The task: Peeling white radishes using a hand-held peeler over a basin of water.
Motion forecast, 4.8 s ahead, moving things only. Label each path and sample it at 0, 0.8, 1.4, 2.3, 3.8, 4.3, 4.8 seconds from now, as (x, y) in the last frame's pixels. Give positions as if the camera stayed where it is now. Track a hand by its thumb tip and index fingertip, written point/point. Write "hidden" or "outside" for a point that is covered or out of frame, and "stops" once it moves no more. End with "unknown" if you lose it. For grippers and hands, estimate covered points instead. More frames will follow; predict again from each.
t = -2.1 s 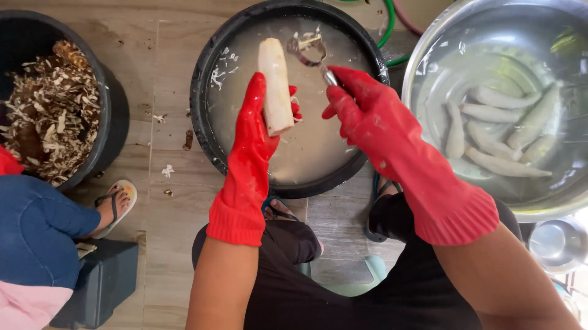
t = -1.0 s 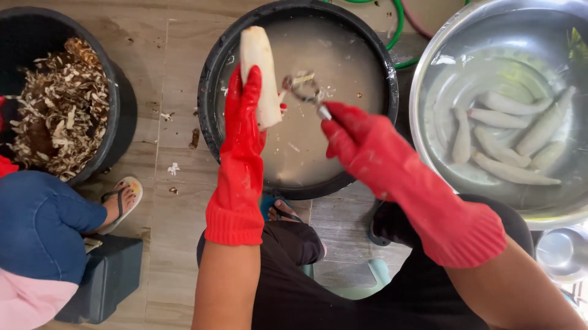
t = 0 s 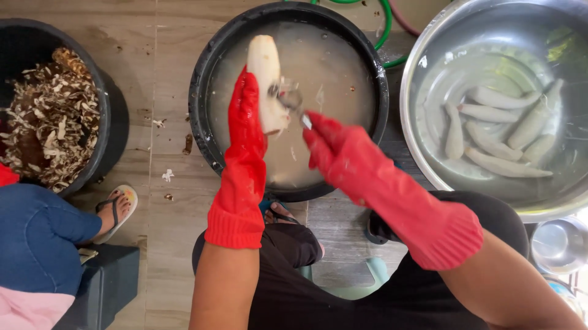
white radish: (267, 84) (258, 86) (282, 87) (272, 87) (270, 88) (267, 80) (288, 87)
metal Y-shaped peeler: (293, 103) (299, 95) (311, 73) (304, 91) (294, 107) (288, 121) (306, 70)
left hand: (251, 74)/(255, 65) (249, 80)/(244, 66) (308, 114)/(266, 58) (299, 109)/(260, 59) (243, 79)/(279, 91) (255, 80)/(260, 68) (267, 86)/(290, 82)
right hand: (308, 133)/(308, 120) (321, 127)/(319, 115) (326, 109)/(322, 93) (323, 117)/(320, 102) (306, 133)/(307, 119) (303, 147)/(303, 130) (316, 108)/(319, 86)

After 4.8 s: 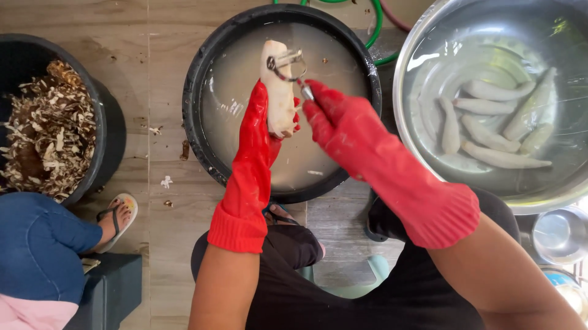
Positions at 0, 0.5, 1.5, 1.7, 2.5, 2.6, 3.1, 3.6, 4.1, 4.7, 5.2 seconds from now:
white radish: (278, 89) (269, 87) (252, 84) (271, 91) (241, 83) (256, 87) (236, 83) (226, 82) (269, 95) (253, 86) (238, 88)
metal Y-shaped peeler: (293, 72) (291, 75) (288, 99) (293, 68) (280, 99) (285, 70) (278, 104) (268, 130) (295, 57) (288, 79) (291, 85)
left hand: (257, 89)/(281, 83) (237, 86)/(258, 75) (238, 88)/(250, 76) (259, 92)/(258, 68) (229, 79)/(228, 65) (242, 81)/(241, 67) (229, 89)/(222, 63) (212, 84)/(232, 74) (240, 87)/(280, 92) (258, 84)/(243, 68) (235, 91)/(243, 82)
right hand: (304, 108)/(308, 87) (302, 115)/(302, 97) (304, 130)/(304, 115) (304, 108)/(306, 91) (299, 130)/(298, 115) (302, 106)/(302, 91) (293, 147)/(291, 132) (290, 157)/(284, 137) (311, 93)/(309, 77) (298, 123)/(297, 104) (308, 123)/(309, 107)

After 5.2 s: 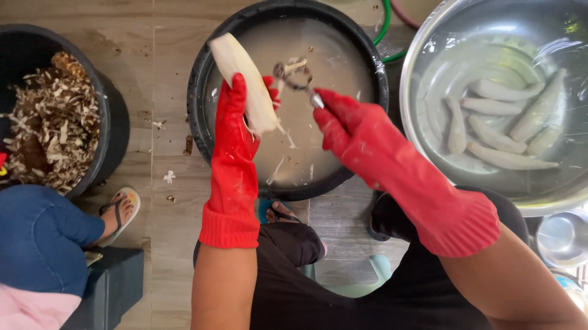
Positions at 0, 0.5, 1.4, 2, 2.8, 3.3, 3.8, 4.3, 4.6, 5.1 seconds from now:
white radish: (245, 82) (282, 94) (231, 77) (281, 83) (242, 71) (273, 84) (239, 76) (244, 72) (227, 77) (276, 83)
metal Y-shaped peeler: (300, 80) (305, 70) (281, 125) (299, 59) (278, 116) (307, 49) (278, 131) (281, 119) (297, 91) (305, 62)
left hand: (242, 85)/(250, 76) (257, 86)/(277, 75) (236, 81)/(244, 68) (263, 88)/(278, 73) (236, 75)/(230, 58) (250, 85)/(275, 78) (234, 78)/(247, 69) (235, 80)/(235, 58) (201, 86)/(241, 67) (263, 88)/(267, 67)
right hand: (316, 120)/(317, 103) (311, 126)/(309, 106) (308, 147)/(305, 133) (311, 97)/(316, 83) (299, 148)/(297, 125) (321, 90)/(323, 74) (300, 154)/(299, 135) (299, 146)/(297, 129) (320, 121)/(317, 109) (319, 100)/(322, 88)

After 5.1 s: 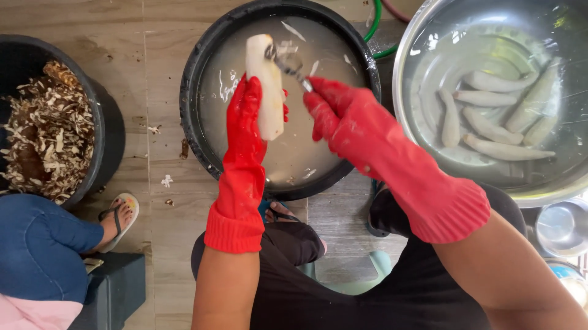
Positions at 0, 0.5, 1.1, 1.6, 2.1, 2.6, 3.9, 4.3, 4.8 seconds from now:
white radish: (266, 87) (258, 91) (227, 82) (214, 82) (204, 82) (219, 82) (268, 92) (259, 93) (270, 90)
metal Y-shaped peeler: (291, 66) (290, 65) (278, 106) (263, 136) (259, 140) (264, 127) (293, 72) (300, 59) (302, 67)
left hand: (252, 93)/(257, 72) (246, 89)/(246, 69) (217, 84)/(222, 67) (202, 79)/(206, 66) (191, 95)/(209, 76) (208, 88)/(213, 64) (248, 93)/(260, 72) (274, 97)/(247, 64) (283, 112)/(257, 59)
right hand: (306, 104)/(310, 91) (306, 103)/(309, 91) (297, 137)/(296, 119) (288, 161)/(285, 145) (287, 165)/(282, 148) (289, 150)/(286, 136) (312, 111)/(310, 98) (318, 97)/(316, 86) (322, 95)/(310, 91)

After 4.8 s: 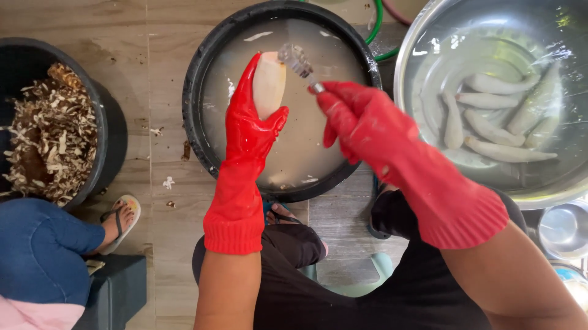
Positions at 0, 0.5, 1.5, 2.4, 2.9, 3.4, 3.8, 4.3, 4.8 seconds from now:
white radish: (269, 90) (266, 90) (257, 87) (258, 96) (269, 130) (292, 135) (279, 86) (257, 88) (242, 79)
metal Y-shaped peeler: (301, 67) (295, 74) (277, 110) (287, 110) (332, 77) (332, 83) (325, 68) (287, 123) (272, 126)
left hand: (282, 112)/(257, 59) (276, 112)/(249, 57) (272, 113)/(237, 61) (282, 113)/(246, 67) (281, 130)/(259, 122) (301, 144)/(288, 128) (266, 85)/(287, 87) (238, 86)/(266, 91) (241, 84)/(255, 82)
right hand: (321, 94)/(310, 91) (308, 106)/(302, 104) (301, 137)/(299, 115) (309, 132)/(305, 118) (344, 123)/(342, 108) (355, 116)/(354, 100) (341, 100)/(339, 89) (310, 141)/(309, 130) (296, 144)/(294, 133)

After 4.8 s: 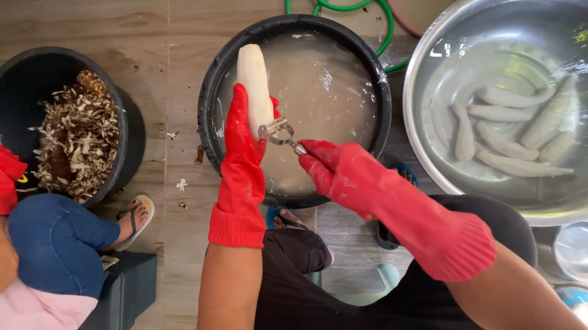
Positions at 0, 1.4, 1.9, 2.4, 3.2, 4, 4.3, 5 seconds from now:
white radish: (255, 92) (225, 97) (210, 98) (213, 99) (208, 94) (209, 91) (203, 92) (201, 89)
metal Y-shaped peeler: (282, 136) (282, 97) (267, 122) (267, 103) (263, 115) (260, 109) (258, 124) (267, 101)
left hand: (254, 96)/(268, 94) (234, 101)/(232, 88) (224, 90)/(222, 88) (223, 88)/(221, 81) (222, 86)/(217, 81) (225, 84)/(221, 74) (211, 81)/(219, 79) (213, 98)/(189, 64)
right hand: (304, 154)/(303, 143) (298, 121)/(300, 109) (293, 132)/(289, 122) (290, 129)/(285, 109) (287, 148)/(281, 124) (292, 122)/(287, 116) (290, 151)/(281, 121) (295, 131)/(286, 105)

